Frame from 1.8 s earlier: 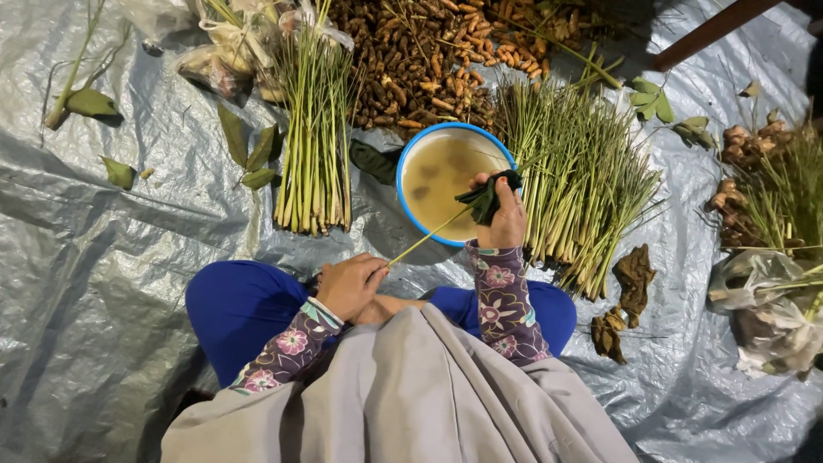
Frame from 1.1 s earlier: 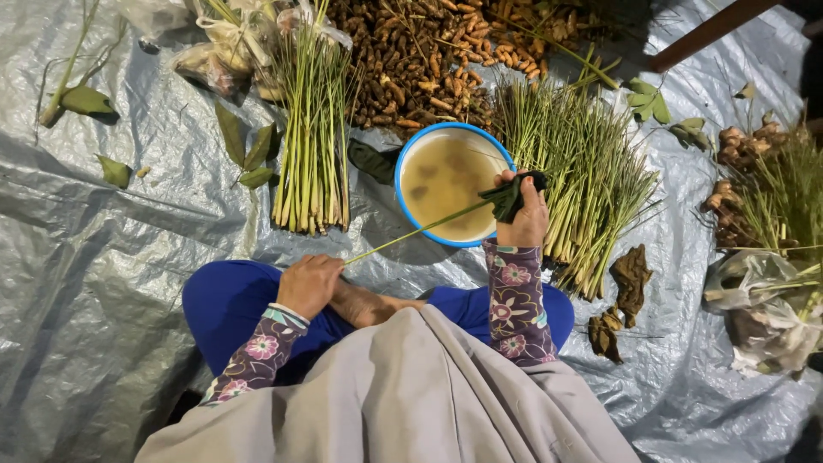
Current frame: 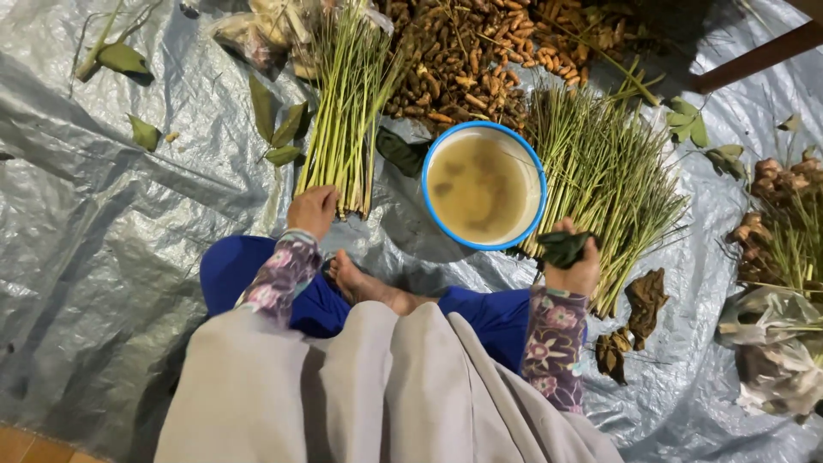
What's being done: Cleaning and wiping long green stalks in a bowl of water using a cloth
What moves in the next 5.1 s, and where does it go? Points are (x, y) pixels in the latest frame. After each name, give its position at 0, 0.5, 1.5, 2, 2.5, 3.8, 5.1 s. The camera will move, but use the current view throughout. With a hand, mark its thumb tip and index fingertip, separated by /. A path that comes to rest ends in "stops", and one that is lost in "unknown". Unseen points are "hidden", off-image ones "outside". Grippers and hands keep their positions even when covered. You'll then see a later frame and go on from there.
dark green cloth: (564, 247) (514, 253) (589, 243) (538, 234) (560, 240) (487, 247) (497, 231)
lemongrass stalk: hidden hidden hidden hidden (579, 212) (516, 178) (536, 191)
left hand: (338, 197)/(335, 195) (352, 178)/(344, 173) (358, 227)/(351, 209) (362, 237)/(358, 221) (379, 244)/(376, 225) (466, 252)/(468, 246) (468, 264)/(469, 252)
right hand: (594, 239)/(581, 231) (543, 240)/(524, 226) (570, 238)/(578, 240) (528, 236)/(540, 239) (548, 240)/(548, 243) (517, 236)/(489, 219) (505, 215)/(491, 212)

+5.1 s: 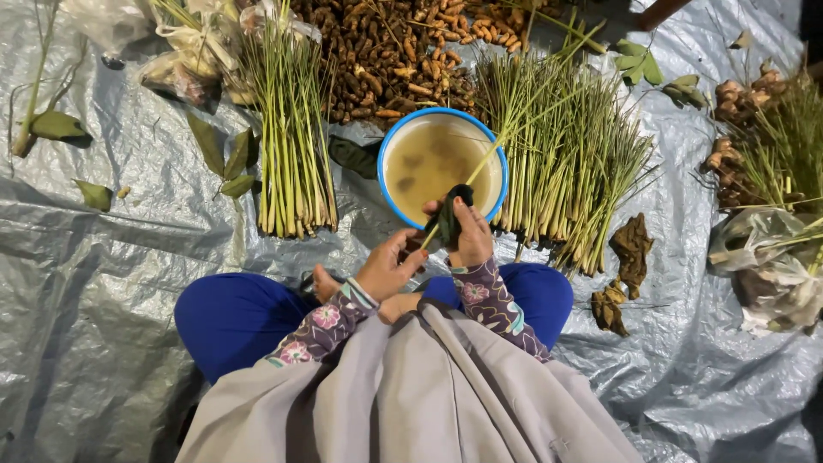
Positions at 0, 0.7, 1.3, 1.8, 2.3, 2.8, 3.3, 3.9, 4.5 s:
dark green cloth: (450, 216) (442, 218) (464, 205) (423, 229) (440, 220) (463, 206) (440, 216) (459, 209) (476, 202)
lemongrass stalk: (480, 167) (478, 163) (466, 201) (456, 163) (456, 184) (447, 211) (432, 213) (439, 218) (442, 221)
left hand: (429, 255)/(428, 242) (416, 255)/(422, 249) (408, 269)/(417, 261) (408, 241)/(417, 240) (414, 254)/(414, 261) (406, 262)/(405, 252) (410, 239)/(409, 254) (415, 244)/(411, 266) (411, 250)/(410, 268)
right hand: (454, 198)/(441, 197) (443, 201)/(433, 203) (466, 187)/(459, 188) (419, 219)/(416, 210) (438, 201)/(429, 202) (463, 191)/(453, 191) (440, 202)/(429, 200) (460, 190)/(450, 190) (479, 184)/(470, 184)

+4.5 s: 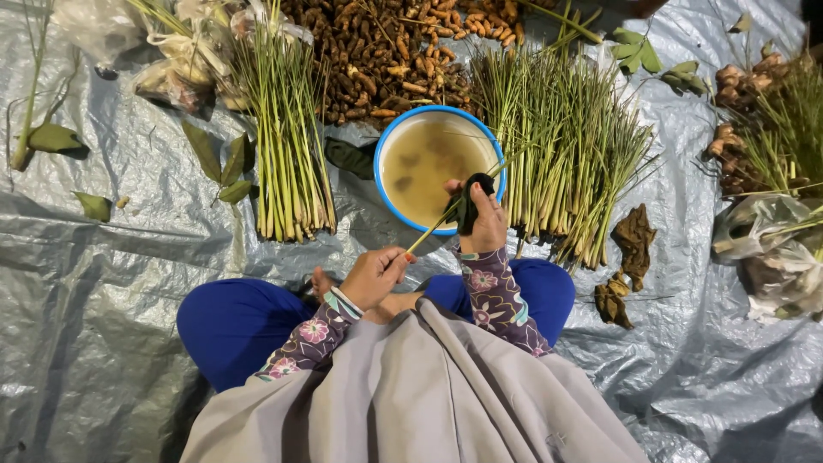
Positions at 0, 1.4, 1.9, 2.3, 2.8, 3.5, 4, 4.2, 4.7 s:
dark green cloth: (471, 202) (507, 188) (520, 185) (463, 213) (416, 226) (460, 205) (481, 195) (490, 193) (502, 190)
lemongrass stalk: (437, 223) (425, 237) (410, 224) (384, 195) (416, 220) (428, 224) (425, 231) stops
left hand: (407, 253)/(407, 271) (380, 272)/(386, 284) (366, 267)/(375, 269) (368, 228)/(373, 227) (399, 240)/(404, 242) (398, 256)/(402, 263) (386, 264)/(393, 267) (380, 267)/(388, 272) (377, 269)/(384, 274)
right hand: (474, 184)/(465, 184) (518, 169)/(504, 169) (543, 167)/(528, 162) (488, 200)/(461, 187) (405, 210)/(403, 202) (462, 187)/(455, 182) (487, 177)/(480, 170) (499, 176)/(491, 169) (512, 171)/(506, 165)

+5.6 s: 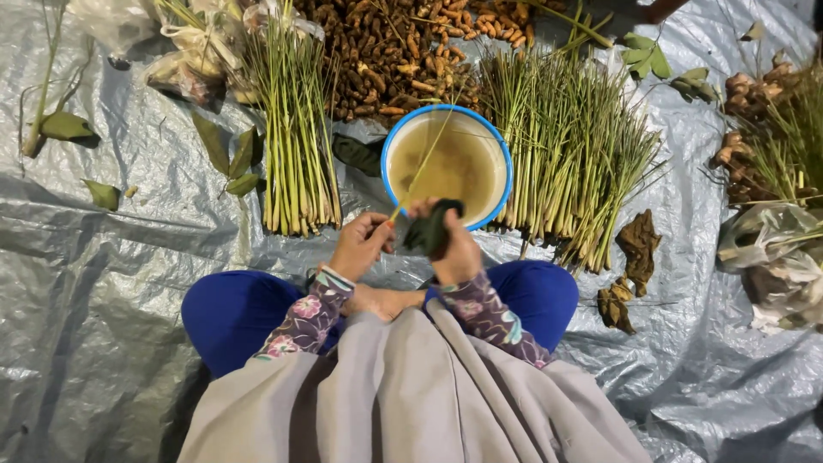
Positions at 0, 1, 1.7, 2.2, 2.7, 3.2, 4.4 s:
dark green cloth: (433, 226) (440, 214) (475, 198) (494, 191) (506, 189) (520, 193) (410, 233)
lemongrass stalk: (410, 189) (435, 213) (433, 231) (432, 234) (431, 233) (407, 193) (452, 175)
left hand: (389, 225)/(391, 222) (407, 248)/(411, 248) (395, 264)/(401, 263) (385, 273)/(391, 271) (378, 272)/(385, 270) (370, 243)/(374, 241) (399, 238)/(403, 239)
right hand: (451, 210)/(432, 198) (442, 192)/(433, 189) (485, 180)/(476, 175) (506, 172)/(497, 166) (524, 168)/(513, 162) (554, 178)/(536, 171) (412, 215)/(403, 207)

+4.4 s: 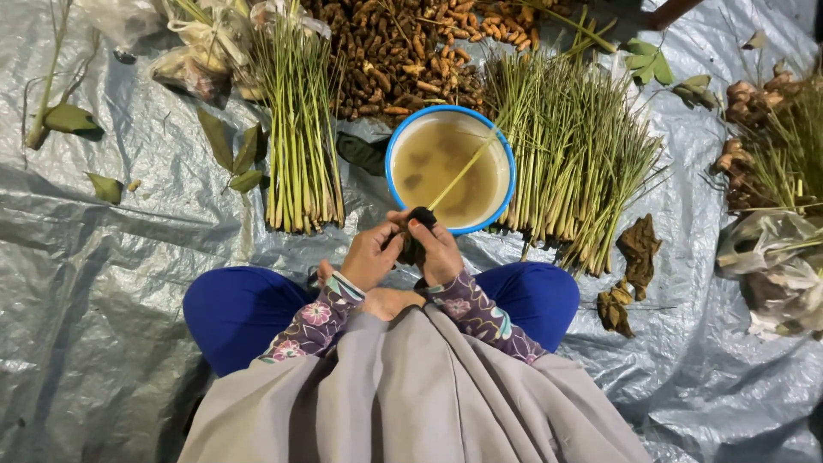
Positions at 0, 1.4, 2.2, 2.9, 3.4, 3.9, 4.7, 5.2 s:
dark green cloth: (417, 231) (426, 222) (467, 197) (451, 208) (431, 218) (432, 210) (416, 222) (431, 216)
lemongrass stalk: (460, 175) (473, 147) (470, 183) (443, 154) (399, 183) (387, 219) (412, 208) (419, 225)
left hand: (405, 236)/(409, 237) (411, 235)/(416, 239) (419, 259)/(421, 259) (413, 236)/(416, 238) (396, 211)/(399, 200) (380, 222)/(379, 226) (398, 224)/(403, 223) (410, 240)/(415, 244)
right hand: (419, 214)/(411, 205) (419, 207)/(412, 202) (471, 176)/(461, 172) (466, 185)/(451, 175) (416, 218)/(412, 219) (427, 225)/(420, 215) (428, 212)/(432, 206) (433, 201)/(426, 189)

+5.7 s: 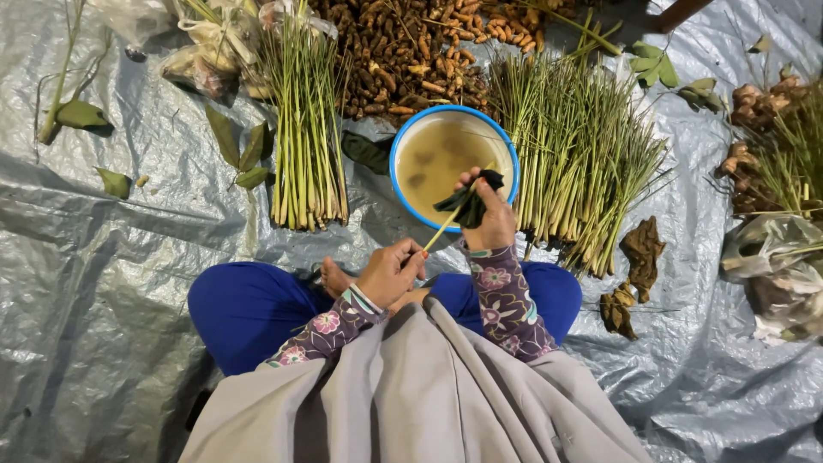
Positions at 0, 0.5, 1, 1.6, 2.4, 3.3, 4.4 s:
dark green cloth: (473, 198) (491, 193) (459, 208) (437, 215) (488, 193) (446, 218) (478, 199)
lemongrass stalk: (433, 239) (435, 248) (410, 206) (419, 231) (421, 258) (413, 225) (417, 258)
left hand: (420, 255)/(425, 260) (423, 261)/(430, 263) (404, 213)/(411, 211) (419, 233)/(422, 231) (421, 261)/(425, 258) (408, 229)/(413, 228) (417, 260)/(422, 260)
right hand: (478, 182)/(474, 171) (509, 174)/(498, 170) (492, 192)/(462, 179) (437, 201)/(431, 189) (497, 174)/(491, 166) (479, 197)/(459, 187) (487, 178)/(479, 172)

